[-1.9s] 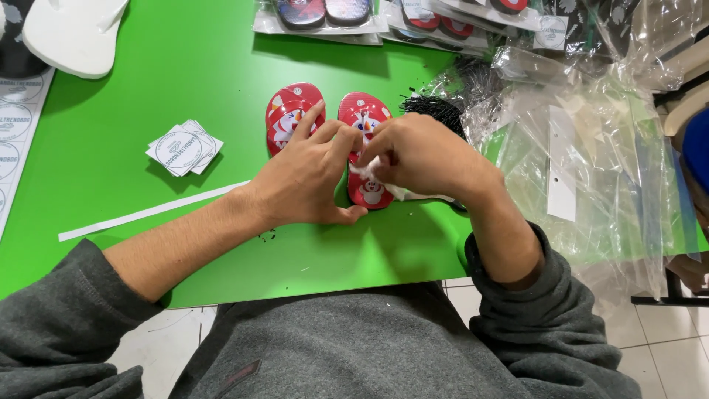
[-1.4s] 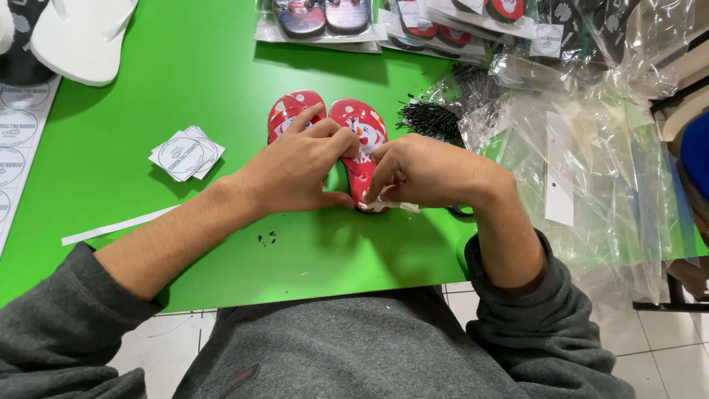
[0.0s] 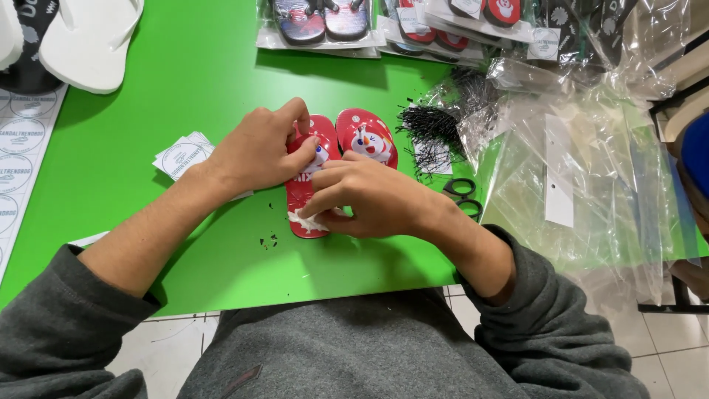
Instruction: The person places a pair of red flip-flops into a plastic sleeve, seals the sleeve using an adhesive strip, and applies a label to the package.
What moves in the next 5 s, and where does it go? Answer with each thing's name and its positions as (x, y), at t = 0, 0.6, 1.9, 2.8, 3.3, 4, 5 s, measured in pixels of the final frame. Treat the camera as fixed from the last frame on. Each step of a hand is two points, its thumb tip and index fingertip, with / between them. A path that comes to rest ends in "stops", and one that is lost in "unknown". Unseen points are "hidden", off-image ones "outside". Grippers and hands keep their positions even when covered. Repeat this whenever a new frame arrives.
red flip-flop with snowman print: (311, 176) (312, 178) (312, 179) (317, 178) (324, 186) (328, 184) (333, 195)
crumpled white tissue: (308, 221) (301, 208) (290, 189) (286, 154) (303, 187) (312, 155) (348, 121)
left hand: (314, 141)/(303, 132) (319, 137)/(302, 136) (302, 130)/(309, 123) (287, 128)/(307, 130) (299, 135)/(313, 133) (299, 136)/(310, 125) (310, 139)/(314, 131)
right hand: (315, 219)/(308, 221) (310, 204)/(304, 208) (309, 219)/(285, 191) (300, 190)/(302, 178) (334, 207)/(332, 218) (346, 196)/(333, 191) (367, 135)/(350, 123)

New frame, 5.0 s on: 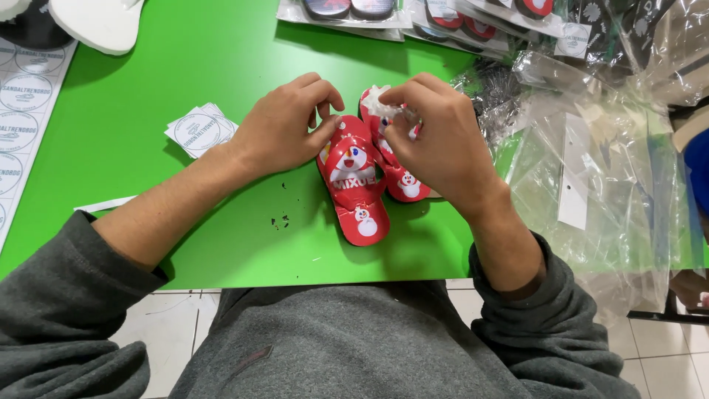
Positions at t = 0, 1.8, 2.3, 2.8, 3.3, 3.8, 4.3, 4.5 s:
crumpled white tissue: (378, 103) (349, 119) (348, 120) (346, 119) (354, 122) (349, 128) (359, 132) (374, 140)
right hand: (396, 120)/(380, 105) (364, 132)/(352, 132) (364, 133)/(353, 131) (359, 130)/(350, 130) (358, 130)/(350, 123) (357, 126)/(338, 125) (360, 134)/(357, 144) (373, 148)/(363, 139)

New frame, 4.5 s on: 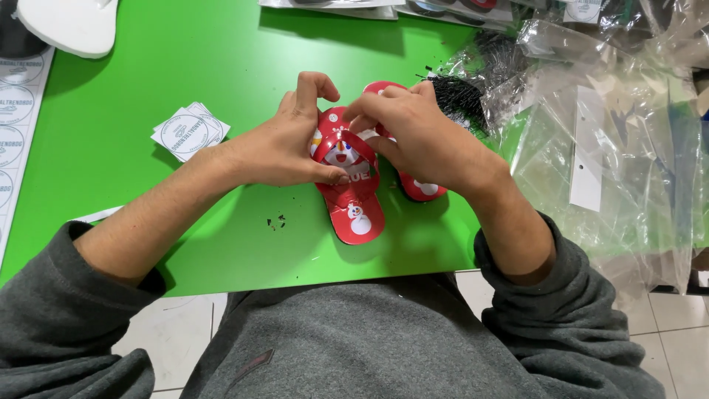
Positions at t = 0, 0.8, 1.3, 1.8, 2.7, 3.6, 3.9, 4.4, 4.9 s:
red flip-flop with snowman print: (348, 174) (346, 177) (348, 178) (348, 175) (350, 177) (350, 176) (349, 176) (356, 177) (328, 169)
red flip-flop with snowman print: (403, 141) (403, 141) (403, 141) (403, 141) (403, 141) (403, 141) (403, 141) (419, 149) (405, 152)
crumpled white tissue: (366, 132) (327, 126) (330, 130) (332, 134) (365, 129) (356, 121) (351, 105) (399, 79) (377, 86)
left hand: (348, 178)/(330, 106) (347, 173)/(341, 128) (346, 172)/(317, 166) (335, 174)/(333, 104) (345, 177)/(334, 102) (344, 176)/(334, 103) (345, 176)/(333, 104) (371, 200)/(401, 176) (367, 184)/(354, 172)
right hand: (364, 140)/(353, 132) (344, 120)/(329, 117) (340, 152)/(324, 166) (350, 130)/(341, 139) (363, 134)/(355, 110) (354, 129)/(357, 116) (353, 105)/(358, 103) (415, 70)/(402, 80) (396, 80)/(384, 83)

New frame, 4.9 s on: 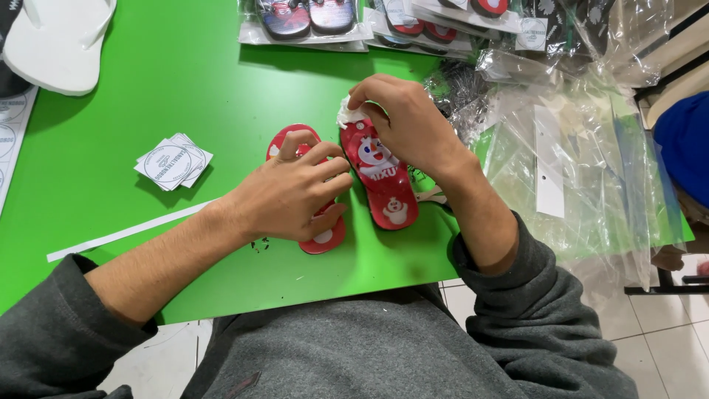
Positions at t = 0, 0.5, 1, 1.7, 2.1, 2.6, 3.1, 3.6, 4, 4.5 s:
clear plastic sleeve with white header: (583, 162) (583, 162) (583, 162) (568, 171) (555, 155) (517, 116) (521, 12) (298, 58) (303, 72) (313, 80)
left hand: (344, 201)/(332, 191) (336, 195)/(319, 190) (337, 194)/(319, 193) (335, 196)/(318, 191) (336, 194)/(318, 192) (334, 194)/(326, 187) (294, 132)/(303, 115) (254, 81)/(222, 52) (274, 98)/(256, 77) (268, 96)/(262, 95)
right hand: (367, 105)/(356, 108) (397, 95)/(391, 86) (527, 195)/(531, 196) (532, 195)/(549, 176) (579, 187)/(568, 162) (651, 81)/(646, 53) (586, 3)/outside (389, 83)/(378, 85) (382, 104)/(367, 97) (377, 110)/(366, 107)

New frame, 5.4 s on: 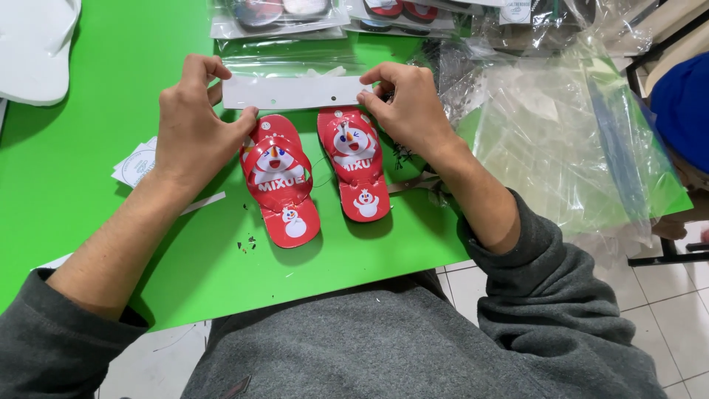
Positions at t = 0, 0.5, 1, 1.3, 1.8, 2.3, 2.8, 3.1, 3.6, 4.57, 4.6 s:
left hand: (253, 109)/(225, 80) (253, 113)/(230, 89) (252, 103)/(237, 99) (257, 107)/(241, 108) (251, 114)/(239, 97) (248, 114)/(237, 98) (248, 112)/(241, 94) (252, 117)/(243, 100) (247, 115)/(250, 100) (241, 84)/(244, 81) (244, 84)/(246, 82)
right hand: (359, 95)/(362, 86) (345, 99)/(353, 83) (347, 98)/(353, 87) (352, 93)/(357, 87) (358, 96)/(359, 87) (364, 88)/(357, 76) (358, 83)/(358, 70) (356, 80)/(361, 70) (358, 81)/(361, 71) (341, 94)/(356, 83) (343, 93)/(356, 83)

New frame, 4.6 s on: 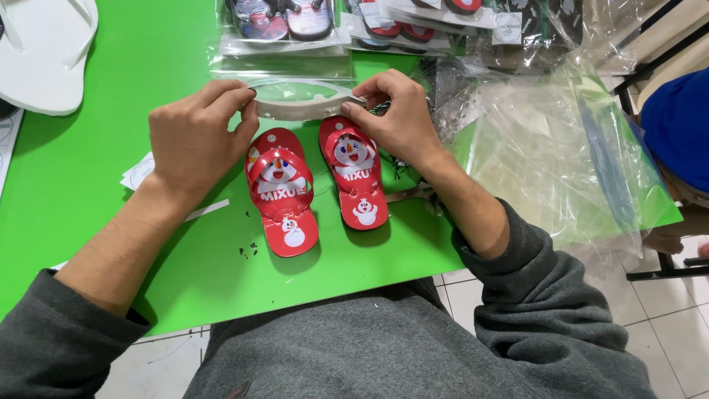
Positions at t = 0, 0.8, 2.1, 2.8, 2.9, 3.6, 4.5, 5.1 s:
red flip-flop with snowman print: (281, 192) (281, 192) (297, 196) (336, 203) (333, 191) (325, 162) (299, 154) (299, 154)
red flip-flop with snowman print: (353, 173) (353, 173) (344, 176) (338, 151) (343, 145) (358, 138) (352, 138) (356, 144)
clear plastic sleeve with white header: (292, 75) (293, 80) (299, 83) (288, 81) (290, 83) (281, 66) (283, 70) (292, 85)
left hand: (250, 98)/(252, 96) (246, 123)/(266, 81) (262, 125)/(270, 85) (243, 120)/(263, 78) (249, 124)/(270, 82) (280, 131)/(301, 105) (266, 134)/(285, 90) (253, 152)/(286, 105)
right hand: (343, 107)/(356, 98) (342, 114)/(366, 123) (314, 176)/(327, 169) (349, 168)/(360, 166) (345, 158)/(359, 162) (340, 138)/(346, 141) (351, 100)/(356, 101) (382, 129)/(351, 100)

